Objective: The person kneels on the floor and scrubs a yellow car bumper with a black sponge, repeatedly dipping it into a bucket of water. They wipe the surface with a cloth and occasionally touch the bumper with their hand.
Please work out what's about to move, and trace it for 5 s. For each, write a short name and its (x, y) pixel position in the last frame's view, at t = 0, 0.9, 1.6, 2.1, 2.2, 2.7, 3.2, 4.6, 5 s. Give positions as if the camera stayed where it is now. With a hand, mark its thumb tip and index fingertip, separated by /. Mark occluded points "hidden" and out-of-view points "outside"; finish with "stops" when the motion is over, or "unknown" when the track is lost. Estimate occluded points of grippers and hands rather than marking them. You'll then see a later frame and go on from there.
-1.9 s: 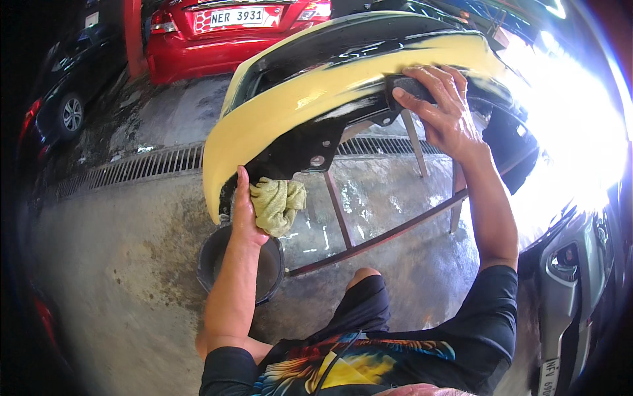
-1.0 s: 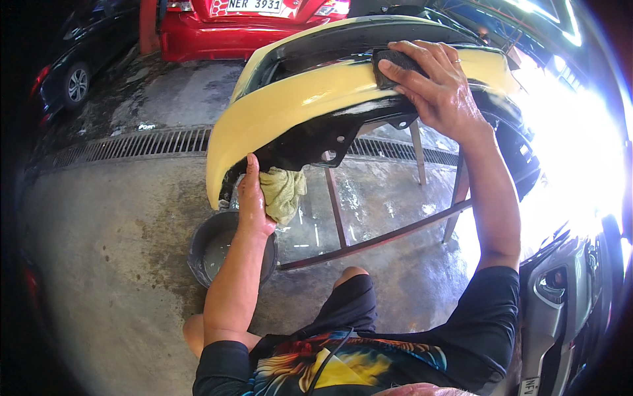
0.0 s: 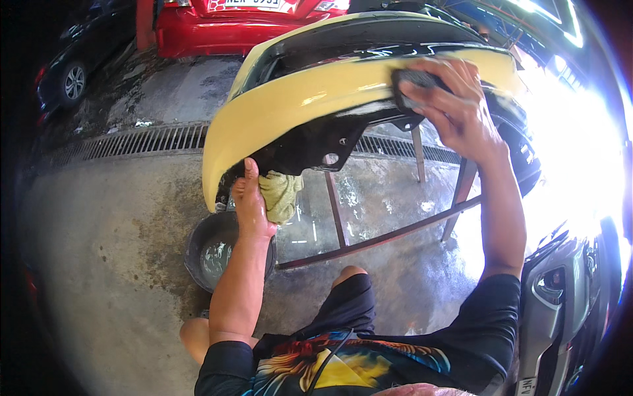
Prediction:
black sanding sponge: (413, 89) (404, 86) (380, 69) (406, 96) (396, 88) (366, 72) (348, 67) (337, 67) (361, 56)
yellow-green cloth: (280, 196) (282, 194) (279, 193) (280, 192) (281, 193) (281, 192) (278, 191) (275, 197) (294, 179)
left hand: (246, 162)/(269, 157) (246, 164)/(267, 163) (244, 159)/(265, 175) (246, 161)/(265, 169) (247, 161)/(265, 180) (247, 160)/(260, 188) (246, 159)/(260, 186) (244, 166)/(262, 187) (272, 152)/(277, 175)
right hand: (407, 93)/(386, 75) (398, 97)/(383, 73) (388, 84)/(369, 63) (401, 100)/(382, 83) (394, 96)/(374, 80) (380, 92)/(365, 71) (372, 92)/(354, 73) (350, 88)/(330, 67) (371, 68)/(352, 42)

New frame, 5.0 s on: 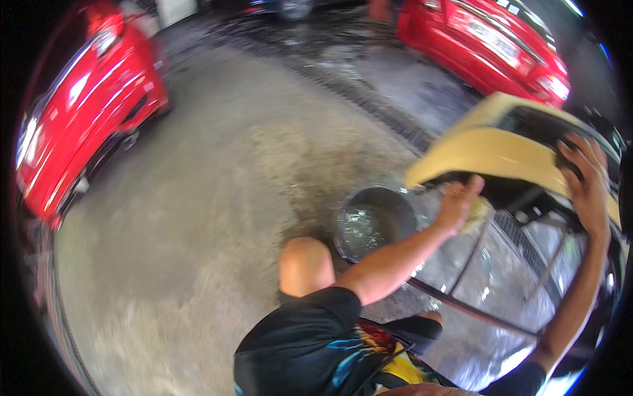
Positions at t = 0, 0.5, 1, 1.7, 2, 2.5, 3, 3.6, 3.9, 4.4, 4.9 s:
black sanding sponge: (570, 158) (568, 155) (568, 156) (567, 157) (567, 157) (573, 209) (583, 210) (569, 169) (592, 201) (588, 195) (574, 167)
left hand: (477, 181)/(467, 201) (477, 176)/(467, 199) (476, 177)/(467, 201) (476, 176)/(466, 200) (476, 177)/(467, 202) (465, 175)/(455, 200) (464, 174)/(457, 200) (463, 176)/(459, 200) (462, 175)/(460, 201) (462, 175)/(459, 201) (459, 174)/(468, 188)
right hand: (571, 172)/(569, 144) (571, 170)/(571, 145) (572, 173)/(571, 145) (568, 174)/(568, 144) (567, 170)/(567, 145) (571, 225)/(569, 207) (577, 214)/(578, 192) (567, 186)/(566, 165) (582, 205)/(583, 182) (580, 205)/(582, 181) (575, 184)/(574, 165)

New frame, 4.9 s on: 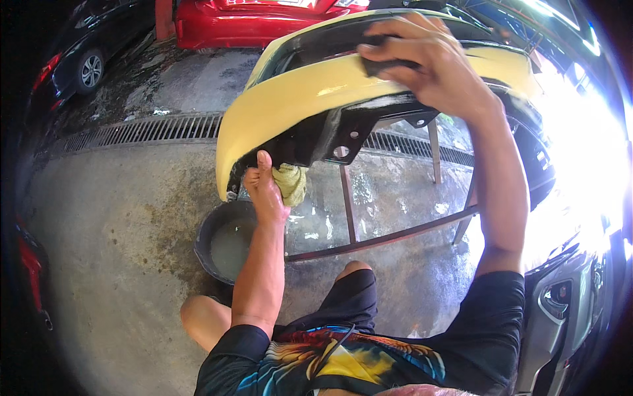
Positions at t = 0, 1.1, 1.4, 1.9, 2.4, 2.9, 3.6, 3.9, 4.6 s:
black sanding sponge: (381, 56) (454, 75) (411, 59) (437, 68) (449, 92) (406, 75) (396, 76) (351, 54) (399, 74)
left hand: (257, 153)/(278, 157) (261, 154)/(273, 180) (256, 152)/(271, 170) (258, 153)/(273, 175) (258, 152)/(274, 172) (259, 151)/(276, 174) (263, 150)/(273, 179) stops
right hand: (395, 73)/(380, 54) (438, 84)/(422, 59) (421, 82)/(407, 61) (430, 80)/(415, 55) (441, 100)/(429, 78) (406, 91)/(393, 67) (394, 92)/(375, 67) (370, 75)/(350, 56) (397, 87)/(378, 63)

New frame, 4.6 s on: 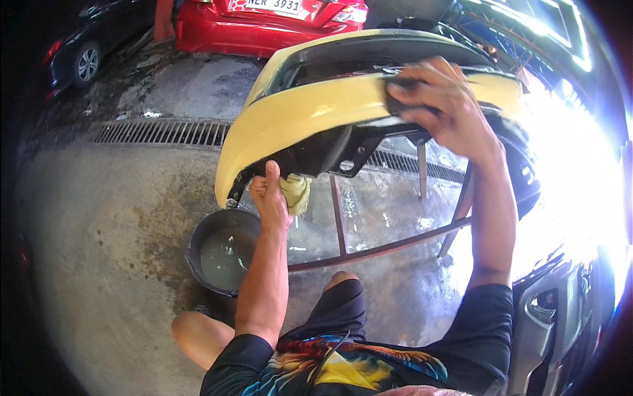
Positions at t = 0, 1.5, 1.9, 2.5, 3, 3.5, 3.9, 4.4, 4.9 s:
black sanding sponge: (405, 95) (434, 81) (433, 88) (477, 114) (474, 101) (458, 75) (454, 77) (448, 69) (473, 104)
left hand: (266, 163)/(272, 191) (255, 159)/(272, 177) (256, 159)/(277, 170) (259, 162)/(278, 166) (256, 162)/(279, 166) (254, 159)/(273, 174) (257, 158)/(277, 168) (255, 161)/(273, 172) (256, 160)/(270, 183)
right hand: (403, 107)/(388, 84) (442, 105)/(434, 85) (445, 114)/(438, 96) (464, 115)/(460, 97) (467, 108)/(465, 87) (465, 104)/(461, 80) (455, 97)/(449, 74) (452, 90)/(444, 67) (465, 107)/(457, 81)

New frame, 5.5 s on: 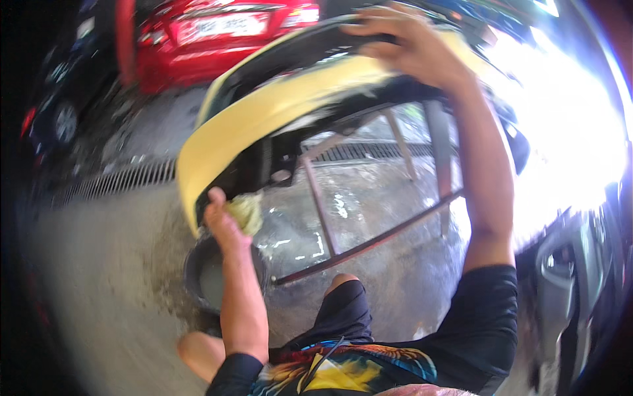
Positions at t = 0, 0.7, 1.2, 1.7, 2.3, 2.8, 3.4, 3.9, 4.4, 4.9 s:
black sanding sponge: (374, 35) (344, 45) (367, 60) (408, 62) (356, 45) (368, 76) (285, 201) (236, 272) (240, 283) (236, 272)
yellow-green cloth: (245, 214) (236, 209) (243, 213) (249, 215) (248, 216) (248, 215) (245, 238) (220, 280) (216, 287) (216, 285)
left hand: (210, 192)/(229, 202) (198, 187)/(216, 184) (205, 192)/(225, 190) (212, 191)/(233, 194) (213, 194)/(230, 187) (214, 192)/(231, 190) (225, 219)/(230, 232) (217, 272)/(211, 274) (235, 285)/(217, 276) (213, 275)/(212, 273)
right hand: (369, 53)/(349, 28) (350, 74)/(333, 49) (367, 75)/(349, 56) (399, 71)/(384, 49) (367, 70)/(349, 48) (365, 86)/(343, 62) (323, 214)/(295, 214) (242, 277)/(227, 271) (244, 293)/(240, 285) (237, 282)/(230, 266)

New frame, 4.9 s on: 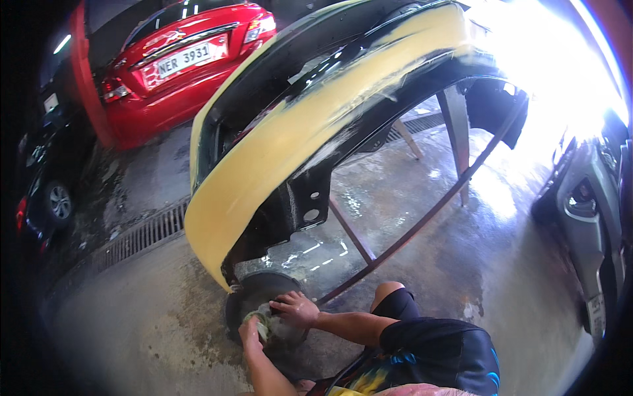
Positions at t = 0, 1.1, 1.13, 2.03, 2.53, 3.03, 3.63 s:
yellow-green cloth: (259, 325) (481, 44) (478, 43) (373, 43) (338, 78) (204, 253) (267, 318)
left hand: (254, 317)/(252, 314) (484, 41)/(466, 30) (476, 44)/(461, 25) (377, 66)/(374, 22) (336, 102)/(327, 61) (229, 265)/(200, 256) (268, 312)/(256, 313)

